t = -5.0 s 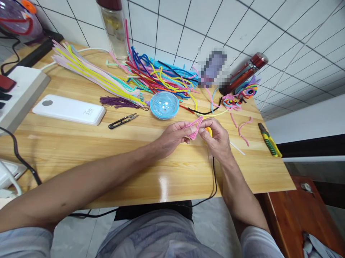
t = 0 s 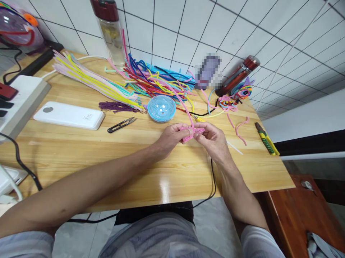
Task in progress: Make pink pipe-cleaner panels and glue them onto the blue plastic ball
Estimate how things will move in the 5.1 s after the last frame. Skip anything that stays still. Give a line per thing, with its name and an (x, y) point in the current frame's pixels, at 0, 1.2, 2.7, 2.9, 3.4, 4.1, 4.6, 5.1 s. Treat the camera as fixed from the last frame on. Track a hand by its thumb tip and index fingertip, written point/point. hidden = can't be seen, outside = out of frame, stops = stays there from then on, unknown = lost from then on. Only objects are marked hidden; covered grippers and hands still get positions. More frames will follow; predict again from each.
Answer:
pink pipe-cleaner panel: (192, 133) (192, 141) (186, 128) (188, 125) (190, 127) (190, 128) (186, 131) (191, 138)
left hand: (193, 132)/(187, 138) (195, 141)/(187, 145) (188, 124)/(185, 130) (191, 126)/(189, 129) (190, 128)/(190, 131) (190, 128)/(190, 131) (189, 133)/(188, 136) (194, 142)/(190, 145)
right hand: (191, 134)/(191, 128) (193, 132)/(195, 132) (196, 131)/(192, 133) (205, 125)/(203, 125) (193, 134)/(196, 139) (192, 134)/(196, 139) (192, 136)/(193, 134) (195, 131)/(199, 131)

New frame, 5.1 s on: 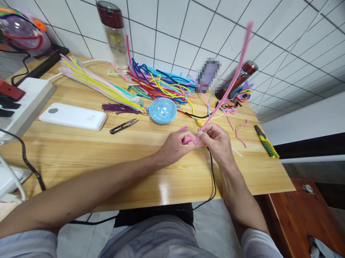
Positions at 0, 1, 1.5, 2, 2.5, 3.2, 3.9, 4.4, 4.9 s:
pink pipe-cleaner panel: (191, 140) (190, 136) (187, 129) (189, 129) (192, 130) (192, 131) (194, 129) (192, 131) (192, 131)
left hand: (194, 143)/(191, 146) (198, 137)/(186, 143) (190, 129)/(188, 133) (191, 129)/(190, 132) (194, 129)/(194, 131) (197, 130)/(194, 132) (200, 132)/(198, 130) (200, 131)/(194, 131) (197, 130)/(193, 131)
right hand: (196, 133)/(199, 133) (195, 133)/(196, 135) (193, 134)/(192, 136) (198, 133)/(198, 136) (193, 134)/(193, 139) (194, 135)/(196, 139) (194, 135)/(197, 134) (191, 135)/(198, 138) (191, 134)/(197, 137)

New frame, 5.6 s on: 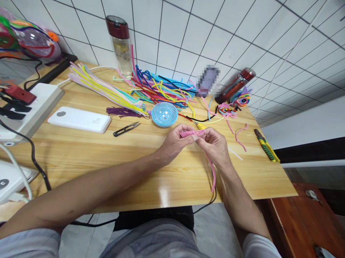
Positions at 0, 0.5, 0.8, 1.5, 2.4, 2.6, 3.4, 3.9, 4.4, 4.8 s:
left hand: (198, 137)/(192, 132) (195, 133)/(192, 135) (195, 133)/(191, 135) (195, 134)/(193, 137) (194, 132)/(191, 139) (195, 131)/(192, 138) (196, 133)/(194, 136) (194, 131)/(191, 136) (194, 132)/(190, 139) (193, 133)/(191, 139)

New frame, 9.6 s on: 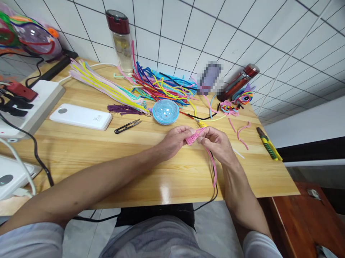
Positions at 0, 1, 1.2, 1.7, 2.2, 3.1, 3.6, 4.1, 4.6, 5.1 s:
left hand: (199, 130)/(192, 137) (201, 133)/(197, 137) (202, 134)/(199, 138) (201, 140)/(199, 140) (199, 135)/(197, 131) (195, 134)/(193, 135) (188, 137)/(191, 138) (189, 135)/(190, 137) (193, 134)/(191, 136) (195, 132)/(193, 136)

